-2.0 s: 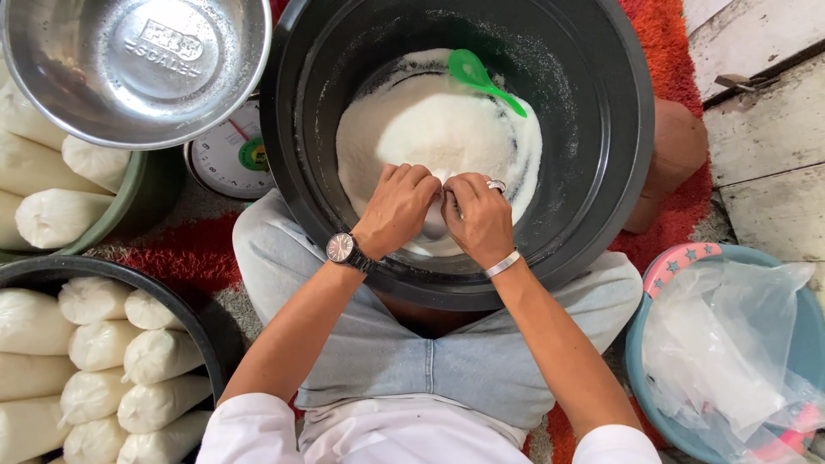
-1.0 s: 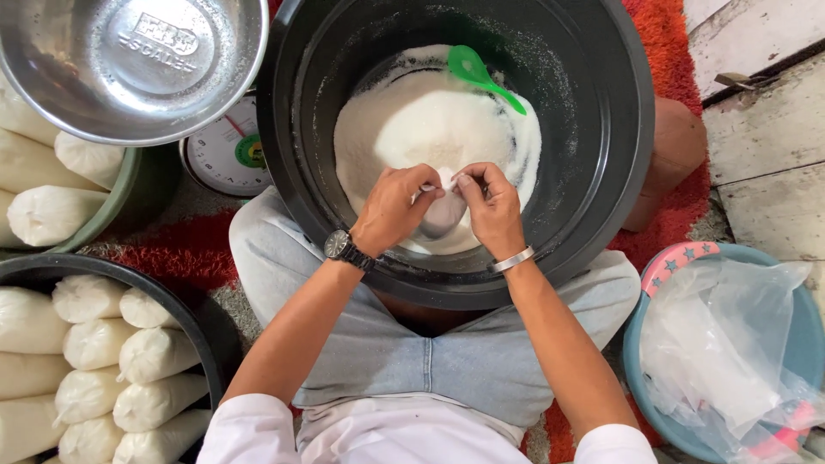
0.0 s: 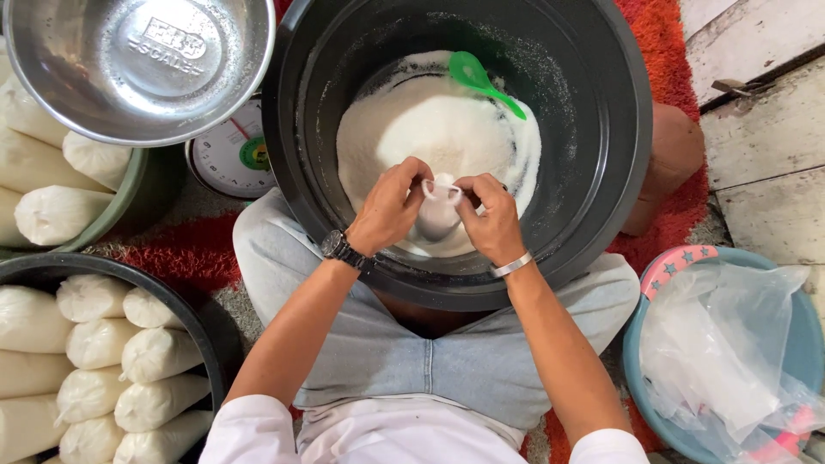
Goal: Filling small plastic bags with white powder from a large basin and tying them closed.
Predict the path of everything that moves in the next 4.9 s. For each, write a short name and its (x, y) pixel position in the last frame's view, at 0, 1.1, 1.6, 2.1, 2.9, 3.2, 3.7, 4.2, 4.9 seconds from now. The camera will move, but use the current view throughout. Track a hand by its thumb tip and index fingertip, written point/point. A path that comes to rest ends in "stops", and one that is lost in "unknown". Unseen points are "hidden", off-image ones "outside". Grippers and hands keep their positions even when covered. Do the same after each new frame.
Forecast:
clear plastic bag of white powder: (438, 210) (473, 200) (569, 140) (537, 131) (548, 134) (547, 138) (564, 142) (567, 144) (577, 152)
left hand: (424, 185)/(432, 179) (492, 180)/(482, 185) (632, 79)/(626, 72) (445, 88)/(446, 77) (449, 106)/(452, 99) (451, 110)/(453, 106) (452, 110)/(454, 108) (453, 111)/(455, 109) (463, 117)/(464, 116)
right hand: (453, 194)/(454, 186) (496, 167)/(509, 166) (588, 143)/(524, 129) (578, 123)/(605, 112) (603, 98)/(636, 89) (629, 97)/(643, 102) (675, 99)/(676, 107) (678, 100)/(686, 110) (695, 119)/(695, 127)

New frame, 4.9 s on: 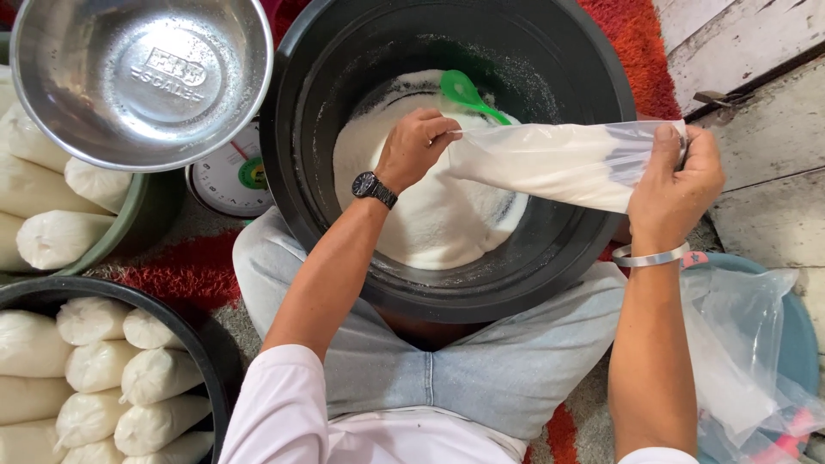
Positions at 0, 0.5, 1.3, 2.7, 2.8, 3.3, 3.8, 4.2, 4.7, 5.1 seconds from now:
clear plastic bag of white powder: (561, 162) (566, 159) (559, 153) (521, 154) (519, 149) (522, 143) (529, 125) (470, 174) (729, 261) hidden
left hand: (454, 134)/(455, 133) (456, 137)/(458, 136) (446, 144)/(447, 145) (450, 168)/(443, 168) (450, 168)/(437, 163) (446, 164)/(445, 148) (445, 154)/(446, 145) (465, 167)/(465, 169) (455, 139)/(452, 138) (365, 149)/(370, 137)
right hand: (665, 129)/(666, 136) (677, 120)/(679, 130) (654, 135)/(651, 111) (547, 115)/(583, 117) (578, 131)/(572, 106) (571, 95)/(606, 128) (587, 96)/(598, 81) (474, 190)/(482, 172) (706, 266)/(720, 276) (641, 300)/(642, 305)

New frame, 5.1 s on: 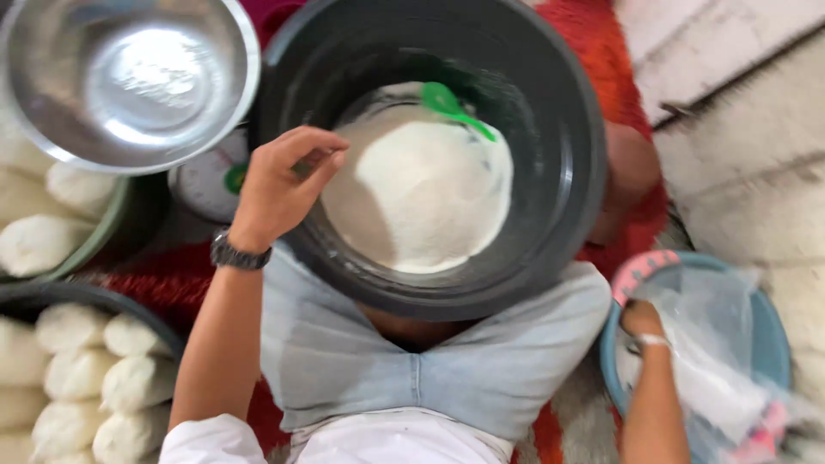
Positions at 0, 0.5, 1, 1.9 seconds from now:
tied plastic bag of white powder: (137, 383) (137, 383) (135, 365) (394, 196)
left hand: (340, 157)/(344, 145) outside (140, 378)/(77, 371) (373, 221)/(360, 170)

